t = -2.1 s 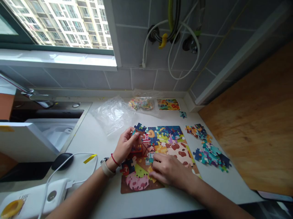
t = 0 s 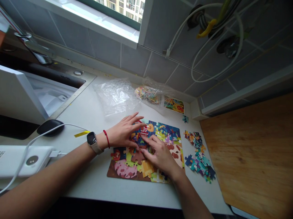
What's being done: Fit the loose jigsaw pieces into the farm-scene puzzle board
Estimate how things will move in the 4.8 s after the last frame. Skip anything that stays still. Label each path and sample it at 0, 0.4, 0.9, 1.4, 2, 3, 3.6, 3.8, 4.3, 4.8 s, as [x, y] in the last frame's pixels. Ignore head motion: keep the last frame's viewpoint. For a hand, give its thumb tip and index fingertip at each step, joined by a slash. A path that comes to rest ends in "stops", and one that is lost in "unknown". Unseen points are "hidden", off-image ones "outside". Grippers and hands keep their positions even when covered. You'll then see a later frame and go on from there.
teal patterned jigsaw piece: hidden hidden hidden [157, 149] [154, 141] [153, 144] stops
left hand: [140, 148]/[147, 127] [136, 148]/[146, 125] [136, 146]/[145, 126] [137, 148]/[145, 126] [142, 133]/[146, 131] [142, 132]/[145, 133] [141, 131]/[144, 133] [141, 131]/[143, 131] [140, 131]/[142, 128] [144, 131]/[145, 124]
right hand: [143, 150]/[140, 135] [143, 148]/[142, 139] [158, 155]/[157, 143] [157, 152]/[158, 146] [159, 145]/[155, 148] [188, 142]/[187, 131] [188, 137]/[187, 133] [186, 135]/[186, 131] [190, 133]/[188, 127] [195, 141]/[207, 128]

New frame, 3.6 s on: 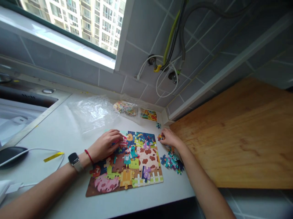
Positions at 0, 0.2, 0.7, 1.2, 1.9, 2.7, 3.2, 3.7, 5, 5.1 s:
teal patterned jigsaw piece: [133, 151] [133, 151] [133, 151] [133, 151] [133, 151] [131, 151] [129, 157] [133, 154] [132, 157] [132, 159]
left hand: [121, 142]/[124, 143] [120, 142]/[123, 142] [120, 142]/[122, 140] [124, 141]/[124, 136] [123, 141]/[123, 133] [121, 141]/[123, 140] [124, 159]/[127, 146] [119, 175]/[127, 149] [121, 157]/[125, 155] [122, 156]/[125, 154]
right hand: [161, 141]/[160, 137] [160, 139]/[159, 135] [161, 136]/[159, 131] [164, 141]/[170, 130] [150, 145]/[146, 142] [136, 152]/[140, 154] [134, 159]/[136, 160] [136, 154]/[134, 155] stops

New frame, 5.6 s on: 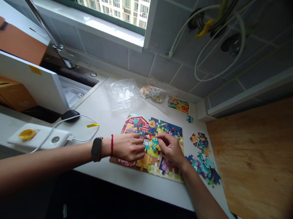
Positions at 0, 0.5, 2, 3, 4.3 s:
teal patterned jigsaw piece: [156, 144] [153, 139] [149, 143] [147, 141] [158, 142]
left hand: [144, 154]/[138, 154] [139, 164]/[132, 161] [120, 159]/[138, 147] [119, 159]/[136, 148] [120, 154]/[137, 147]
right hand: [158, 139]/[155, 139] [156, 140]/[155, 141] [149, 149]/[149, 139] [149, 144]/[148, 144] [158, 141]/[165, 147]

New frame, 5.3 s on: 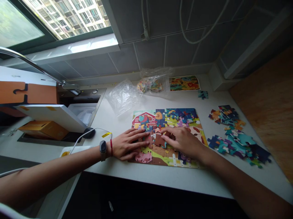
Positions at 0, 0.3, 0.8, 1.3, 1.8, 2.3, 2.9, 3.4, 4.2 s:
brown jigsaw piece: [159, 140] [160, 133] [158, 138] [159, 138] [159, 142] stops
right hand: [163, 136]/[159, 134] [165, 131]/[161, 129] [161, 145]/[160, 144] [162, 143]/[158, 135] [163, 144]/[162, 142] [163, 145]/[161, 140] [163, 147]/[161, 136] [167, 145]/[161, 144] [165, 145]/[163, 139]

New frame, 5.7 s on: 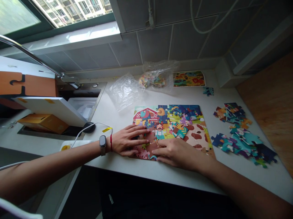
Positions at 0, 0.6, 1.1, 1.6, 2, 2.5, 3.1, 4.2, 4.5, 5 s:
teal patterned jigsaw piece: [180, 131] [180, 131] [175, 129] [177, 131] [176, 130] [167, 135] [164, 139] [165, 142] stops
left hand: [137, 153]/[149, 142] [138, 154]/[148, 142] [137, 147]/[147, 137] stops
right hand: [158, 158]/[153, 157] [155, 164]/[146, 153] [175, 128]/[175, 121] [176, 136]/[177, 125] [175, 135]/[174, 124] [166, 139]/[162, 134] [163, 144]/[157, 133] [168, 145]/[163, 136] [166, 145]/[163, 138] [162, 143]/[165, 140]

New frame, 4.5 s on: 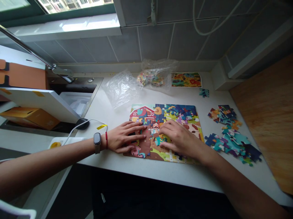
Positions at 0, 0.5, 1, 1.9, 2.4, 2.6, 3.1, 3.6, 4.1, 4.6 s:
teal patterned jigsaw piece: [160, 141] [158, 140] [158, 135] [157, 139] [156, 137] [156, 137] [156, 137] [154, 148] stops
right hand: [162, 143]/[159, 136] [158, 141]/[161, 138] [158, 140]/[156, 129] [157, 141]/[155, 136] [157, 140]/[156, 134] [159, 139]/[156, 133] [158, 139]/[157, 134] [156, 151]/[152, 143] [155, 148]/[152, 140] [156, 154]/[155, 142]

